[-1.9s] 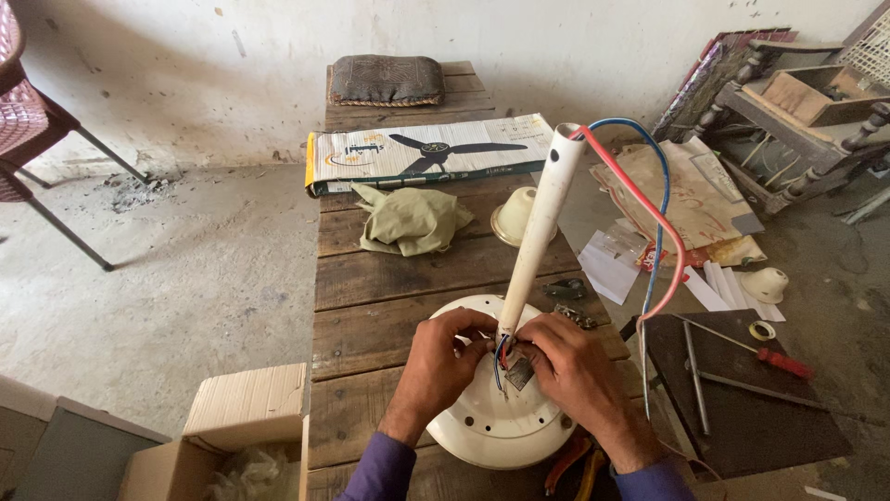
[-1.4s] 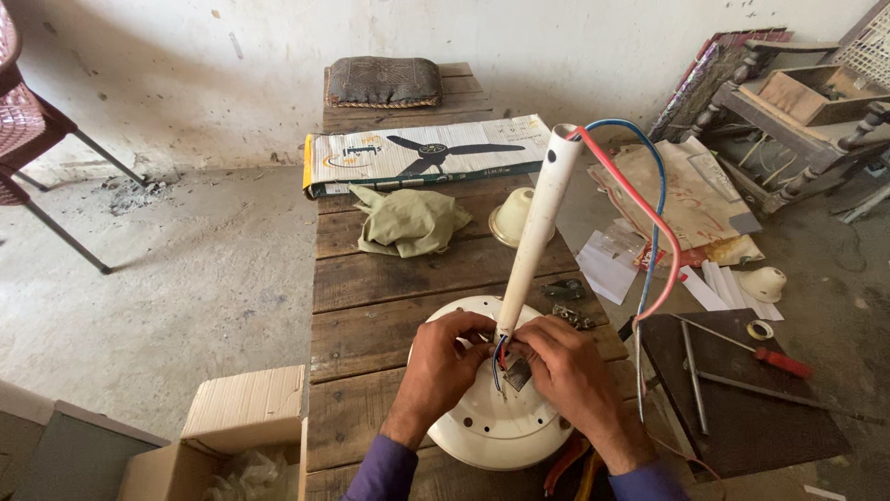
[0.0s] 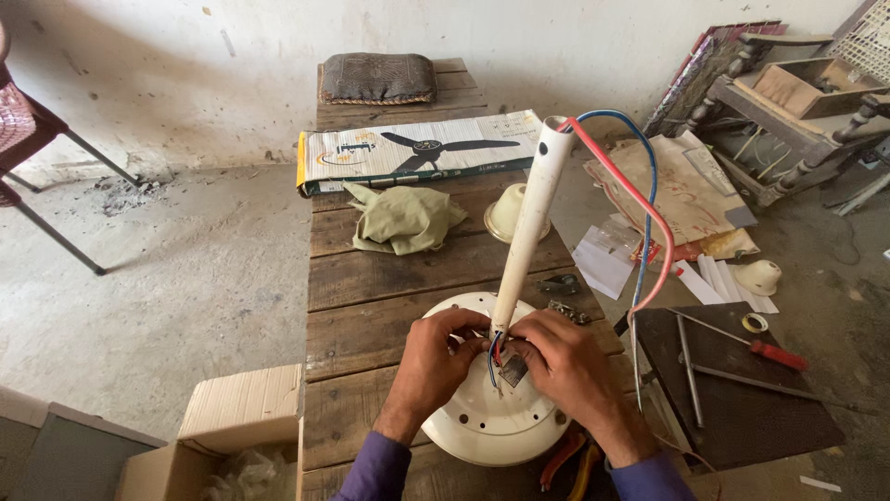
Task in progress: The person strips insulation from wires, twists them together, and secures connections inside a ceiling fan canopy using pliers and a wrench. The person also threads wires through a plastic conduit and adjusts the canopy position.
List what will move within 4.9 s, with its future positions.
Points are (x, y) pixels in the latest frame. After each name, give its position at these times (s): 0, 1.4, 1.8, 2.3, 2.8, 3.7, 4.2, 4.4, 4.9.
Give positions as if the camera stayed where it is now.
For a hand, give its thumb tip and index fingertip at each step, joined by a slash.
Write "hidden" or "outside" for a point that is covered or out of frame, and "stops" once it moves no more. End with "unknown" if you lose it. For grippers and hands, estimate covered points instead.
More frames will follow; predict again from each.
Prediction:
white downrod pipe with red and blue wires: (528, 225) (533, 225) (530, 224) (524, 229) (515, 223) stops

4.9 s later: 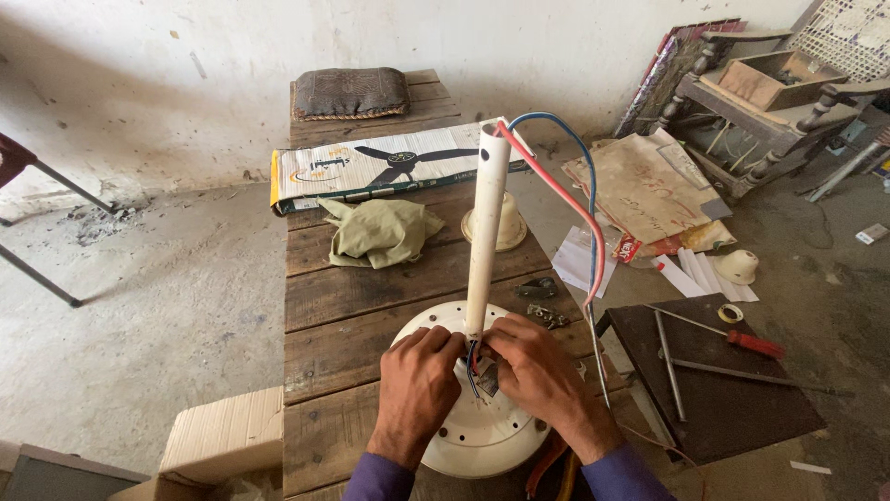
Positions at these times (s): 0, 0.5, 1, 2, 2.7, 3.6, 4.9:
white downrod pipe with red and blue wires: (484, 231) (483, 231) (484, 237) (480, 240) (491, 241) (505, 237) (518, 234)
small steel wrench: (581, 372) (581, 372) (581, 372) (581, 372) hidden hidden (502, 360)
left hand: (447, 360)/(458, 346) (447, 354)/(457, 340) (449, 349)/(460, 346) (461, 357)/(461, 345) (471, 360)/(465, 355) (470, 349)/(464, 332) (479, 368)/(476, 339)
right hand: (503, 358)/(487, 346) (497, 352)/(484, 336) (500, 353)/(485, 335) (503, 359)/(482, 332) (563, 362)/(577, 334) (577, 363)/(587, 358) (510, 366)/(517, 350)

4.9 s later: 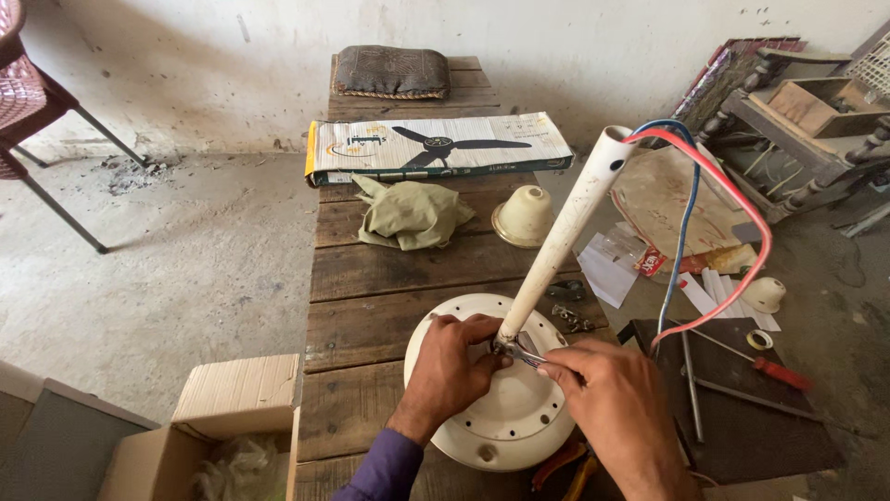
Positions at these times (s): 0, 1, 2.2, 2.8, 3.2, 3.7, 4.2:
white downrod pipe with red and blue wires: (562, 234) (557, 237) (558, 243) (559, 236) (564, 234) (541, 229) (516, 224)
small steel wrench: (533, 359) (531, 361) (530, 366) (524, 359) (518, 351) (516, 350) (526, 353)
right hand: (539, 366)/(547, 351) (538, 379)/(550, 361) (541, 401)/(550, 381) (561, 391)/(540, 358) (556, 365)/(538, 347) (533, 370)/(531, 349) (524, 365)/(537, 348)

